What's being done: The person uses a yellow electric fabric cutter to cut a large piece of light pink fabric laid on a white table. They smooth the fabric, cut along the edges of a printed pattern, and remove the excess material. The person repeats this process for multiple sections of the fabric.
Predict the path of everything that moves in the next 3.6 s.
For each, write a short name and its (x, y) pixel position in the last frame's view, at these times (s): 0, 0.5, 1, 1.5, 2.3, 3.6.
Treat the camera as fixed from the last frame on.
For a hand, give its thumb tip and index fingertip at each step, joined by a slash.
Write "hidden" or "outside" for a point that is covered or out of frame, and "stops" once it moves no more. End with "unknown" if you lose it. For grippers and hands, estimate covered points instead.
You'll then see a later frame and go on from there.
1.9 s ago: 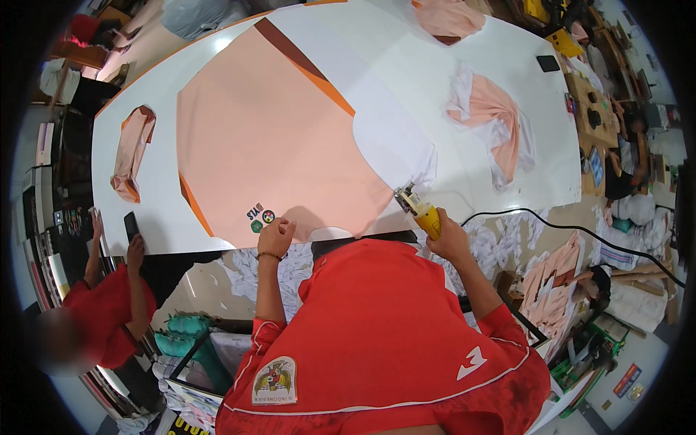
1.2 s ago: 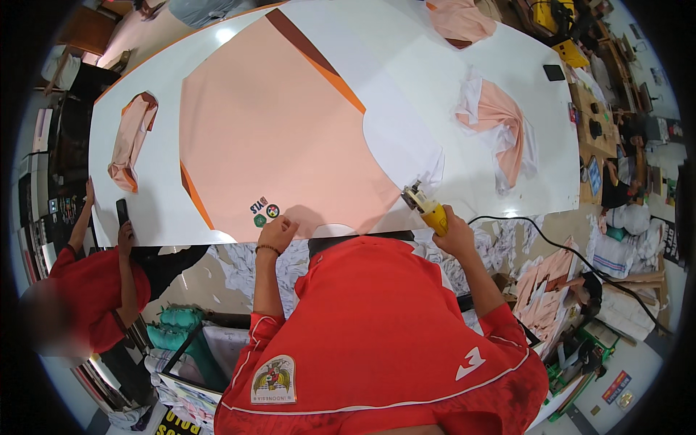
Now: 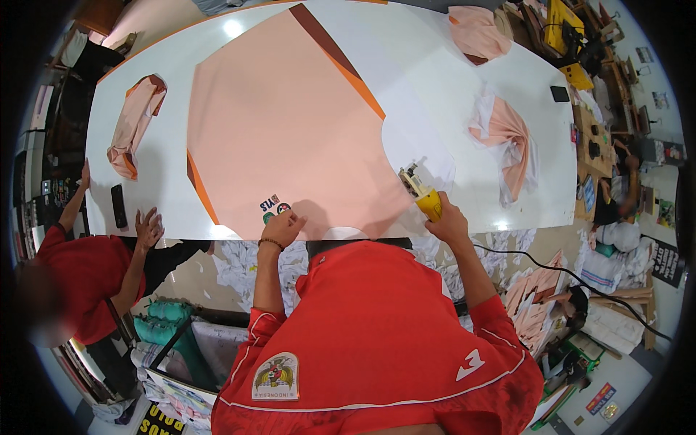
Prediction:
yellow electric fabric cutter: (422, 194) (409, 171) (401, 147) (417, 133) (421, 178) (389, 95)
large pink shirt panel with logos: (291, 133) (289, 129) (288, 127) (275, 128) (289, 140) (146, 112)
left hand: (306, 219)/(294, 224) (299, 208)/(288, 213) (295, 202)/(286, 204) (314, 194)/(292, 172) (320, 248)/(294, 207) (290, 258)/(286, 270)
right hand: (430, 221)/(438, 196) (411, 198)/(425, 176) (393, 171)/(414, 158) (406, 153)/(425, 144) (425, 203)/(437, 186) (391, 119)/(406, 102)

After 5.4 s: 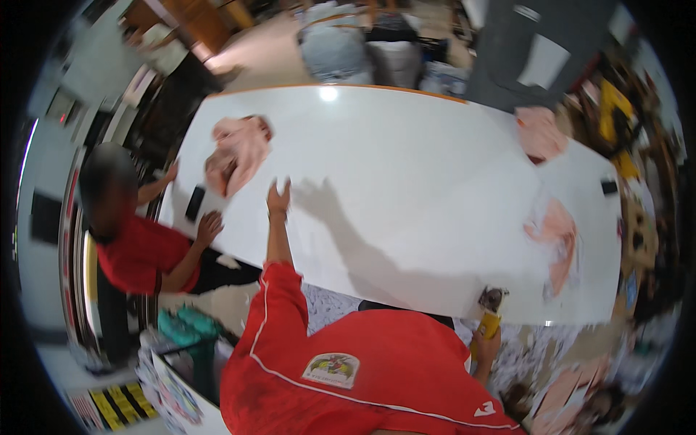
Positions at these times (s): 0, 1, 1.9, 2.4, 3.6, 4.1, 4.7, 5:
yellow electric fabric cutter: (490, 315) (516, 301) (512, 306) (511, 306) (519, 281) (505, 252) (510, 253) (510, 254)
pink sleeve fabric with striped cuff: (555, 239) (555, 239) (482, 189) (464, 174) (408, 213) (406, 227) (393, 228) (393, 230)
left hand: (289, 180)/(274, 179) (466, 250)/(473, 237) (421, 114)/(408, 105) (452, 225)/(433, 197) (370, 324)/(357, 318) (404, 284)/(386, 263) (344, 182)/(321, 173) (401, 163)/(387, 143)
right hand: (475, 333)/(489, 324) (504, 314)/(513, 312) (501, 317)/(515, 312) (500, 322)/(513, 313) (509, 298)/(517, 289) (500, 263)/(501, 259) (507, 263)/(506, 259) (508, 265)/(507, 260)

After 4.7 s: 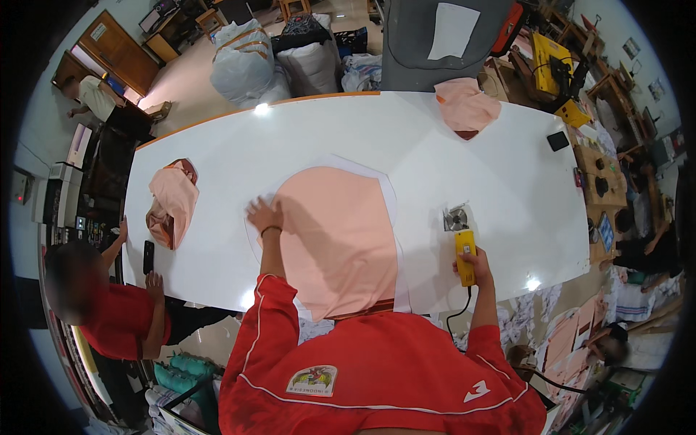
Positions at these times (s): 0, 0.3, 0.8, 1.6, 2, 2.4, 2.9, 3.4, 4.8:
yellow electric fabric cutter: (463, 243) (465, 243) (463, 244) (462, 242) (463, 244) (464, 245) (463, 246) (460, 242) (429, 260)
pink sleeve fabric with striped cuff: (335, 239) (336, 240) (339, 248) (335, 237) (332, 234) (343, 227) (348, 223) (352, 182) (330, 225)
left hand: (283, 200)/(261, 196) (335, 171)/(319, 153) (354, 192)/(348, 186) (282, 208)/(271, 192) (306, 194)/(285, 188) (347, 162)/(308, 151) (360, 163)/(319, 153) (353, 109)/(329, 103) (391, 268)/(385, 263)
right hand: (461, 253)/(461, 249) (463, 255)/(463, 249) (462, 258)/(461, 251) (461, 254)/(461, 248) (462, 256)/(463, 250) (462, 258)/(461, 251) (460, 259)/(460, 252) (459, 255)/(458, 249) (420, 286)/(438, 267)

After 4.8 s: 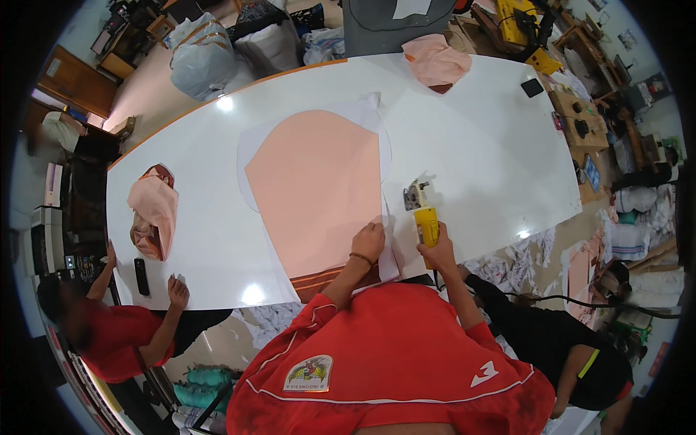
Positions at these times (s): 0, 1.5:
yellow electric fabric cutter: (424, 217) (401, 184)
right hand: (419, 245)/(434, 223) (394, 207)/(410, 194)

